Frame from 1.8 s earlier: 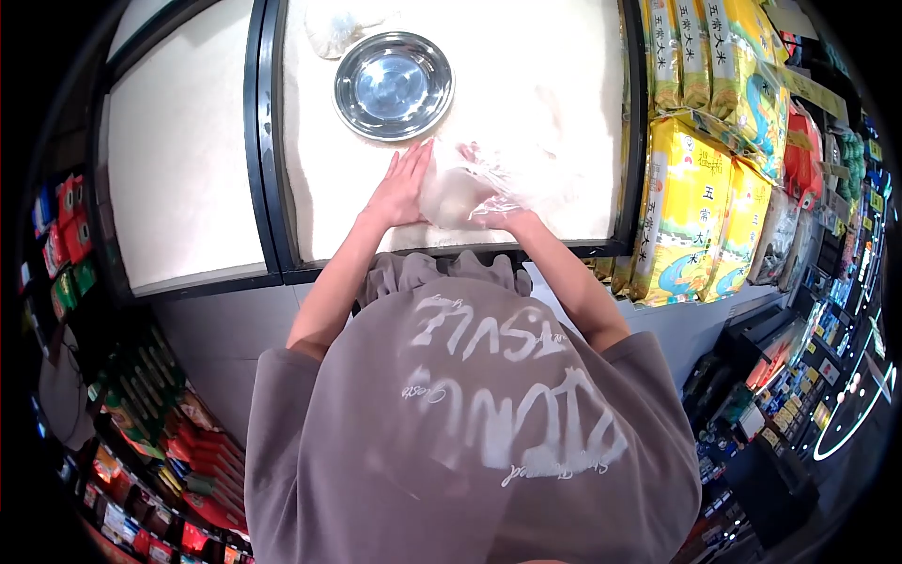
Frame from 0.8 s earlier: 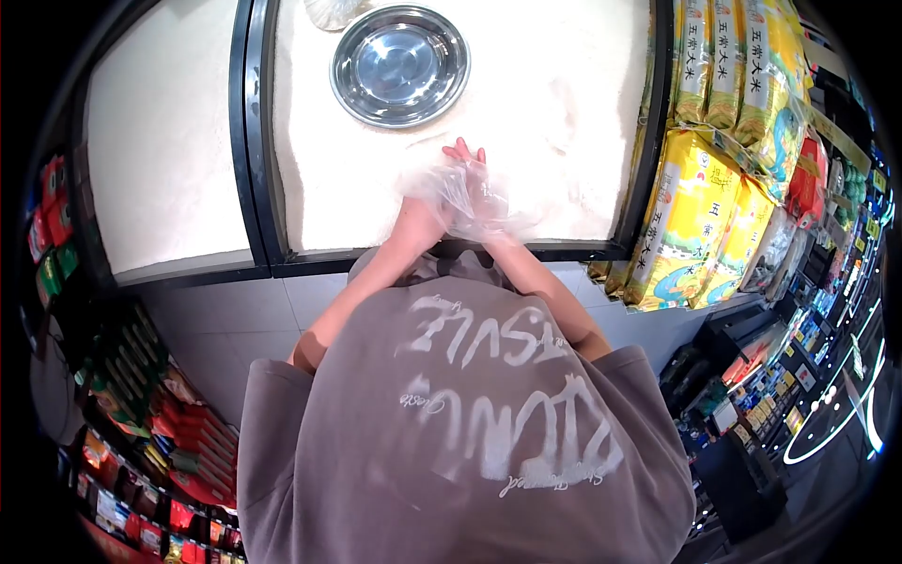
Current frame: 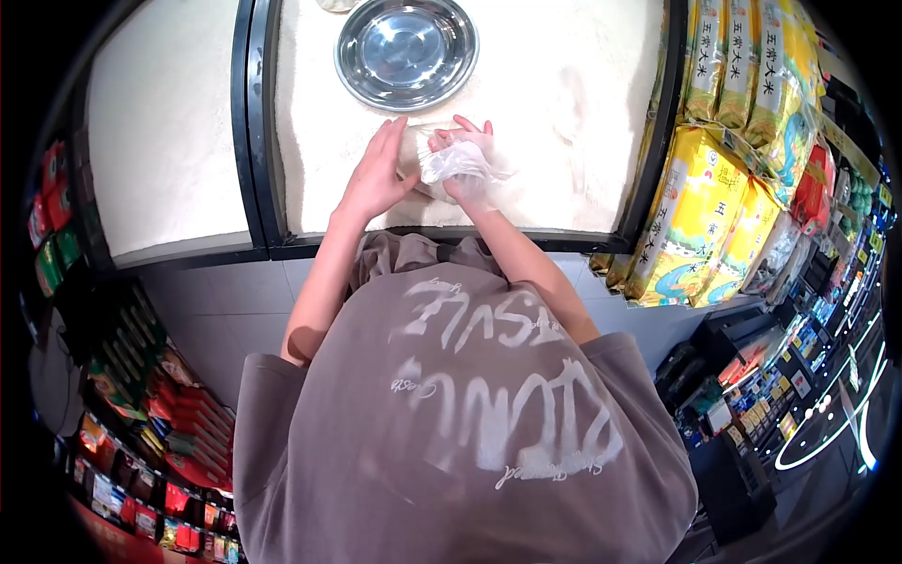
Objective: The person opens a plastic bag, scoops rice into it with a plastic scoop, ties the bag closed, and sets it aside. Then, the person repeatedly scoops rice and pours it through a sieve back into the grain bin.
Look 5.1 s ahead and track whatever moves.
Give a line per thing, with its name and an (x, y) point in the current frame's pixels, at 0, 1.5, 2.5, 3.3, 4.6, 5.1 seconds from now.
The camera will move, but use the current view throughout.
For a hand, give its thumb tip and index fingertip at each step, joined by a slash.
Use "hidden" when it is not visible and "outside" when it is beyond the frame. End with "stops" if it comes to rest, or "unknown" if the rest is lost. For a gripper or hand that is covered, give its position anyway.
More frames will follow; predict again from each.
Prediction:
clear plastic bag of rice: (434, 159) (468, 154) (468, 166) (446, 152) (480, 179) (467, 172)
left hand: (416, 175)/(402, 118) (413, 170)/(424, 159) (452, 104)/(478, 116) (364, 132)/(423, 154) (467, 158)/(511, 195) (412, 130)/(443, 124)
right hand: (428, 147)/(431, 135) (549, 140)/(550, 167) (528, 128)/(506, 163) (533, 149)/(521, 185) (608, 189)/(588, 221) (534, 165)/(538, 200)

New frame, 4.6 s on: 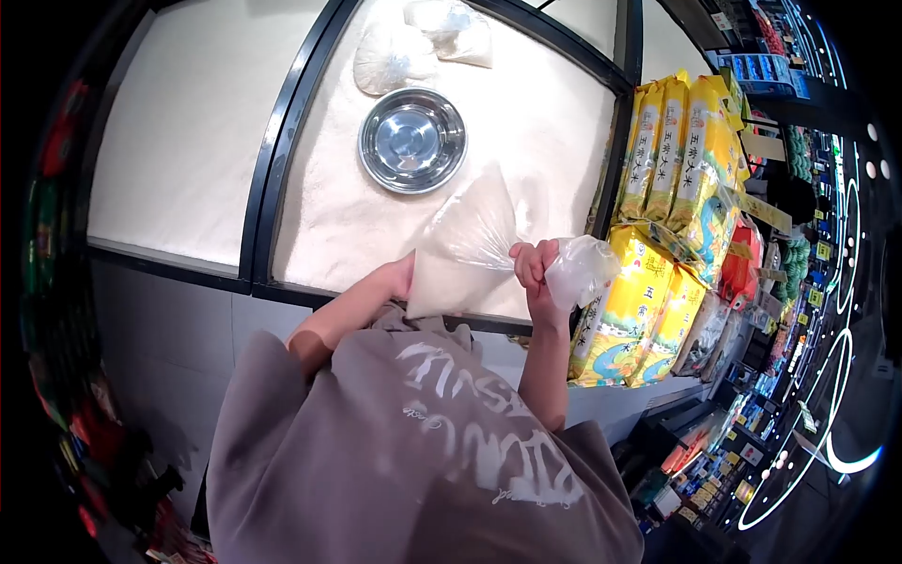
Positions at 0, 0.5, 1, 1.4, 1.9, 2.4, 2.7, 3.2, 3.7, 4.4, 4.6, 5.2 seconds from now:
clear plastic bag of rice: (461, 247) (448, 243) (458, 252) (455, 255) (462, 248) (454, 250) (453, 244) (429, 236) (440, 257) (447, 267) (439, 265) (433, 267)
left hand: (448, 235)/(476, 271) (407, 206)/(429, 208) (456, 205)/(473, 218) (468, 179)/(479, 182) (431, 158)/(456, 157) (419, 220)/(448, 259) (317, 184)/(344, 196) (384, 193)/(413, 244) (431, 235)/(441, 218) (453, 243)/(464, 235) (448, 233)/(454, 227) (456, 245)/(455, 238)
right hand: (557, 245)/(542, 273) (505, 235)/(505, 263) (498, 259)/(500, 283) (500, 270)/(500, 290) (513, 264)/(512, 284) (551, 232)/(535, 263) (482, 240)/(478, 248) (485, 245)/(478, 244) (451, 254)/(446, 253) (481, 208)/(481, 208) (480, 202)/(479, 201) (462, 255)/(461, 253)

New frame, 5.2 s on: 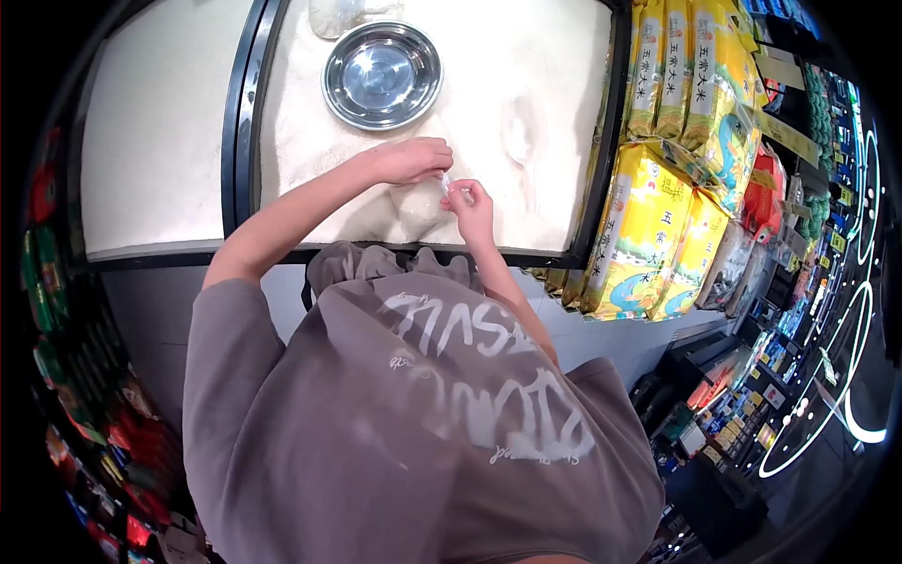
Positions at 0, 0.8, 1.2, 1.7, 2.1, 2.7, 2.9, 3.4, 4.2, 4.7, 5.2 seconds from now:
left hand: (440, 176)/(439, 168) (435, 172)/(436, 164) (431, 158)/(430, 146) (425, 165)/(431, 155) (430, 164)/(427, 157) (422, 168)/(428, 159) (422, 168)/(423, 162) (426, 159)/(426, 155) (429, 164)/(429, 161) (437, 162)/(442, 154) (429, 162)/(433, 160)
right hand: (451, 187)/(451, 184) (450, 174)/(453, 176) (430, 178)/(434, 163) (437, 165)/(439, 160) (439, 169)/(436, 165) (430, 160)/(436, 162) (438, 165)/(433, 161) (434, 168)/(432, 158) (436, 162)/(436, 162) (448, 157)/(443, 164) (436, 162)/(434, 155)

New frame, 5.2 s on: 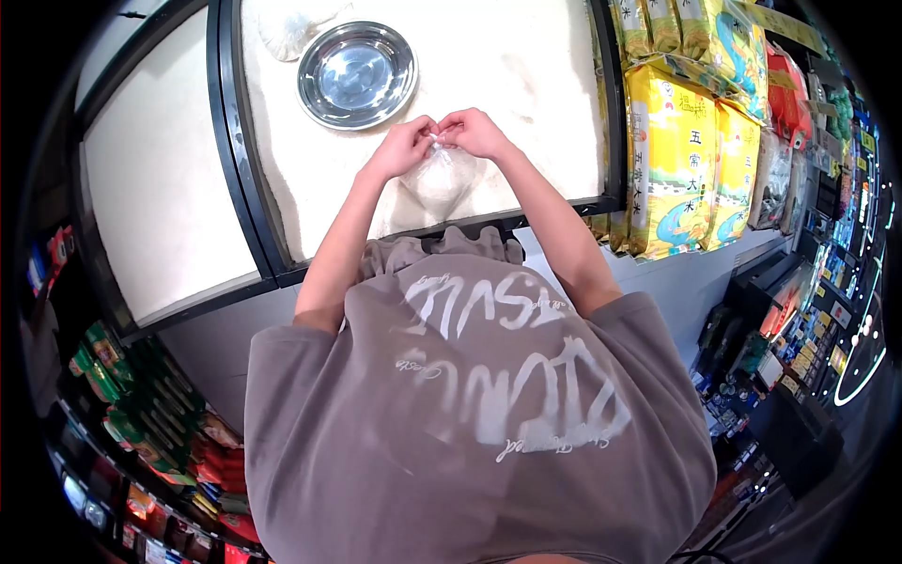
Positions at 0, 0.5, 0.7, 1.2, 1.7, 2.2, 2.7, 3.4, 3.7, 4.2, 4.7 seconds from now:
clear plastic bag of rice: (441, 178) (442, 181) (441, 182) (445, 183) (451, 182) (455, 177) (456, 133) (327, 4) outside outside outside
left hand: (430, 141)/(433, 138) (437, 144)/(439, 140) (435, 148)/(438, 142) (442, 152)/(439, 141) (446, 160)/(451, 149) (448, 154)/(448, 147) (460, 168)/(438, 131) outside outside (273, 14)/(244, 11) (354, 118)/(351, 127)
right hand: (437, 139)/(433, 133) (447, 138)/(446, 137) (452, 138)/(453, 131) (434, 156)/(442, 140) (463, 162)/(469, 157) (448, 139)/(464, 160) (462, 164)/(464, 172) (614, 131)/(602, 120) (611, 223)/(606, 220) (570, 192)/(571, 193) (536, 140)/(550, 135)

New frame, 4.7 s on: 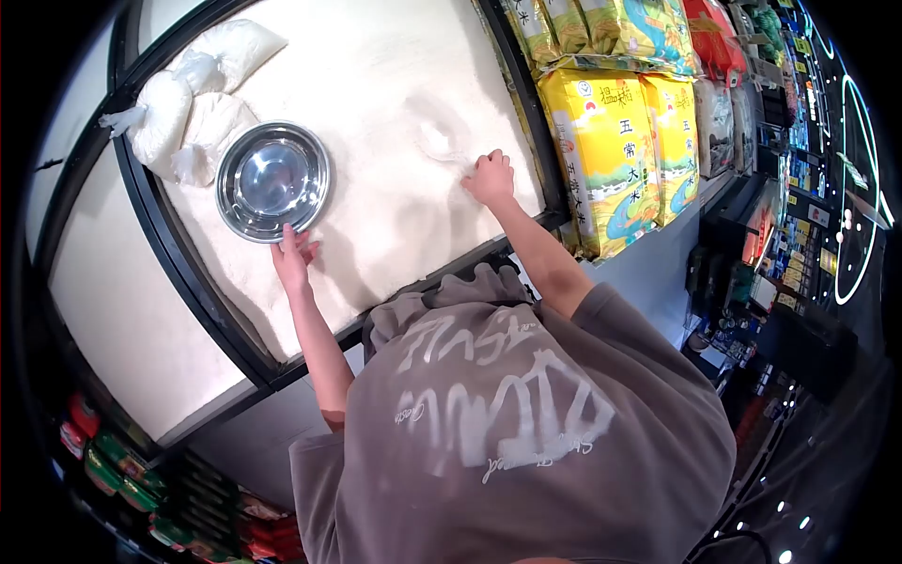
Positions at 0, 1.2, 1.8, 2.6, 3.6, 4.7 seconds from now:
stainless steel bowl: (273, 182) (436, 148) (436, 148) (428, 153) (357, 224) (355, 222)
clear plastic scoop: (440, 134) (468, 115) (479, 121) (495, 124) (443, 214) (470, 182)
left hand: (287, 225)/(288, 228) (397, 328)/(386, 339) (410, 321)/(389, 321) (395, 193)/(380, 188) (312, 245)/(300, 258) (202, 331)/(210, 332)
right hand: (466, 180)/(479, 169) (489, 153)/(495, 170) (508, 159)/(515, 168) (522, 176)/(522, 150) (474, 234)/(471, 222) (502, 212)/(514, 215)

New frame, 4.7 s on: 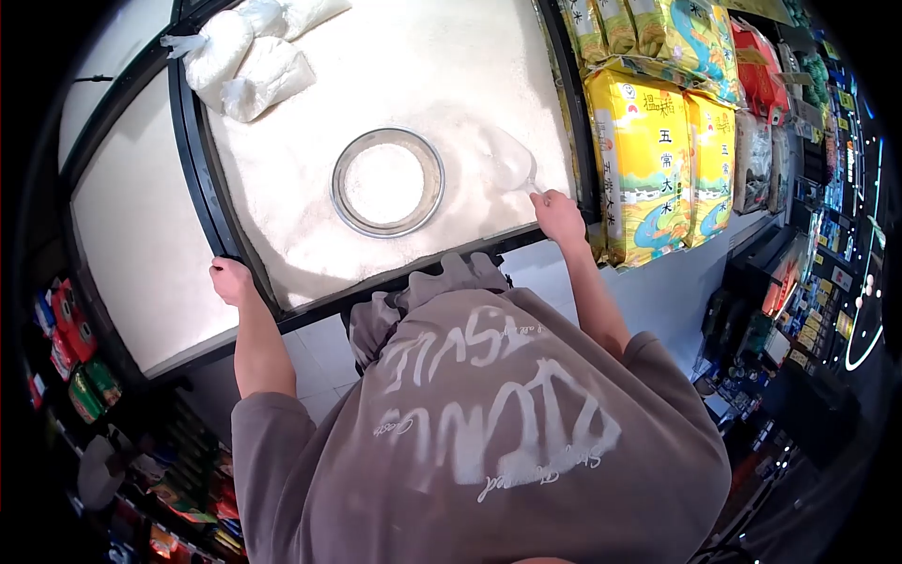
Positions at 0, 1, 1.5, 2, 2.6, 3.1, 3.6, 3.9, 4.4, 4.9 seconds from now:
clear plastic scoop: (506, 159) (475, 142) (436, 167) (411, 196) (468, 179) (485, 186) (470, 144) (446, 123) (444, 115) (444, 126)
right hand: (534, 196)/(545, 203) (507, 203)/(516, 210) (475, 227)/(480, 231) (461, 242)/(472, 236) (508, 232)/(511, 222) (508, 227)/(514, 226) (489, 181)/(499, 173) (450, 155)/(465, 154) (443, 119)/(458, 145) (453, 145)/(457, 161)

